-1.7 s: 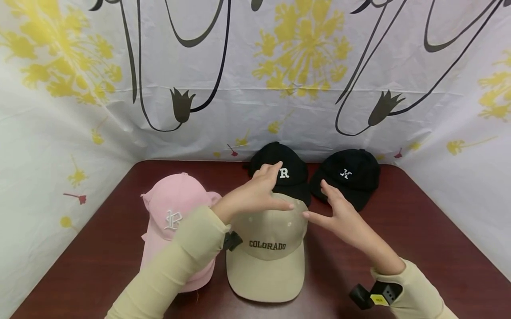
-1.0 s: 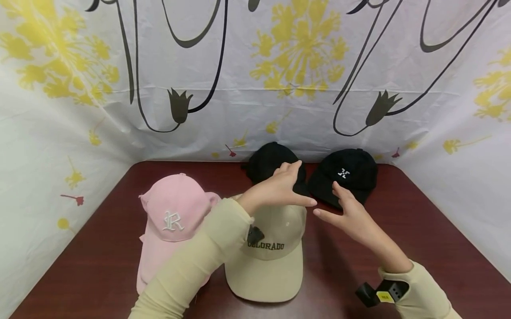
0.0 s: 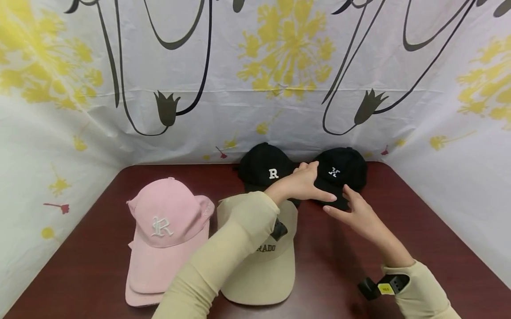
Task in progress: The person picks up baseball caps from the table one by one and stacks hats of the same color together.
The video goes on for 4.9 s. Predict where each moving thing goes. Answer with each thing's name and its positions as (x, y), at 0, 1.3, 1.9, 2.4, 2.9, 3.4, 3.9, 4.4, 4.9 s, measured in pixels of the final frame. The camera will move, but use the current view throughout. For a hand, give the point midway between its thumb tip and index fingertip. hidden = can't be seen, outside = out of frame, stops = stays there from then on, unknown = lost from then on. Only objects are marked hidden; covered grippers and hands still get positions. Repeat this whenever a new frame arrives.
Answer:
left hand: (330, 178) (345, 179) (341, 175) (330, 176) (325, 179) (323, 179) (323, 183) (325, 182) (332, 178)
right hand: (341, 194) (365, 194) (365, 191) unknown

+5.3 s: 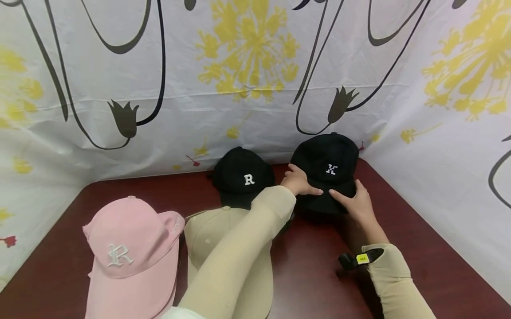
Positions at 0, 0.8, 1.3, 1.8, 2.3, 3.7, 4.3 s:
black cap with white K logo: (326, 171) (330, 171) (328, 184) (328, 194) (328, 204) (331, 230) (334, 235)
left hand: (311, 176) (311, 177) (308, 187) (308, 196) (309, 206) (313, 233) (315, 238)
right hand: (348, 183) (356, 184) (357, 197) (358, 207) (360, 216) (360, 239) (361, 242)

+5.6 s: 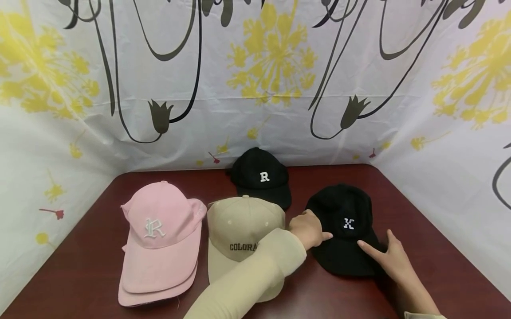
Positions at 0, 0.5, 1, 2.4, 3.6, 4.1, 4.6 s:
left hand: (325, 224) (330, 211) (322, 199) (282, 161) (251, 164) (243, 162) (242, 171)
right hand: (380, 234) (377, 218) (353, 200) unknown

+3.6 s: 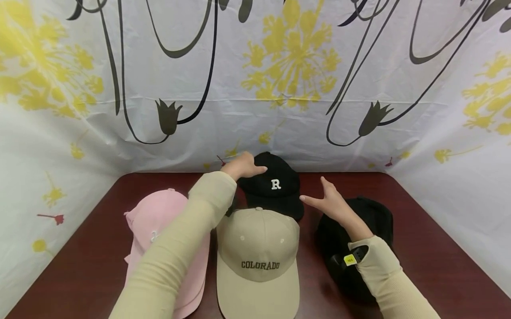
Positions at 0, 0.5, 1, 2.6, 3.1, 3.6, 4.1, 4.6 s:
black cap with white R logo: (271, 183) (271, 183) (271, 183) (270, 182) (268, 182) (272, 175) (273, 168) (276, 161)
left hand: (264, 171) (255, 169) (252, 177) (253, 187) (251, 186) (255, 180) (256, 171) (259, 162)

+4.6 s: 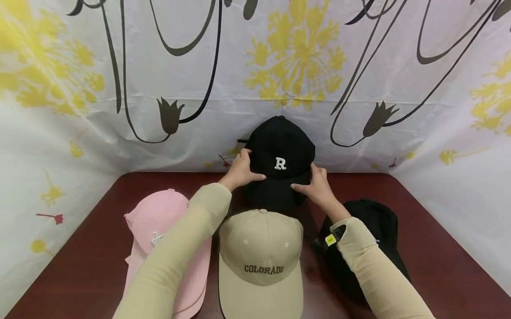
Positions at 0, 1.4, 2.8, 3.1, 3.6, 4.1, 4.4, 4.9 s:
black cap with white R logo: (279, 161) (292, 151) (312, 162) (319, 167) (328, 174) (347, 183) (353, 188) (361, 197)
left hand: (262, 163) (272, 154) (288, 166) (294, 170) (303, 176) (321, 186) (328, 191) (336, 200)
right hand: (306, 172) (322, 163) (343, 174) (349, 180) (357, 184) (378, 192) (385, 197) (393, 205)

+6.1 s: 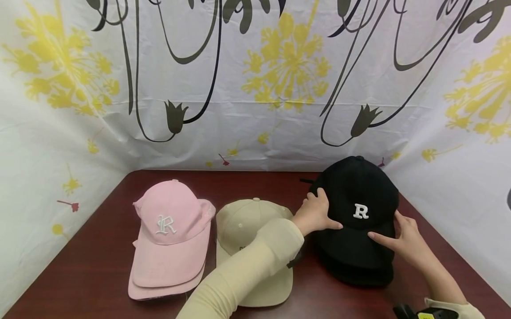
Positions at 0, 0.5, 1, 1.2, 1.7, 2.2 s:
black cap with white R logo: (355, 210) (356, 218) (355, 225) (353, 225) (352, 228) hidden
left hand: (336, 209) (338, 215) (336, 219) stops
right hand: (383, 216) (382, 224) (377, 230) (375, 231) (379, 235) unknown

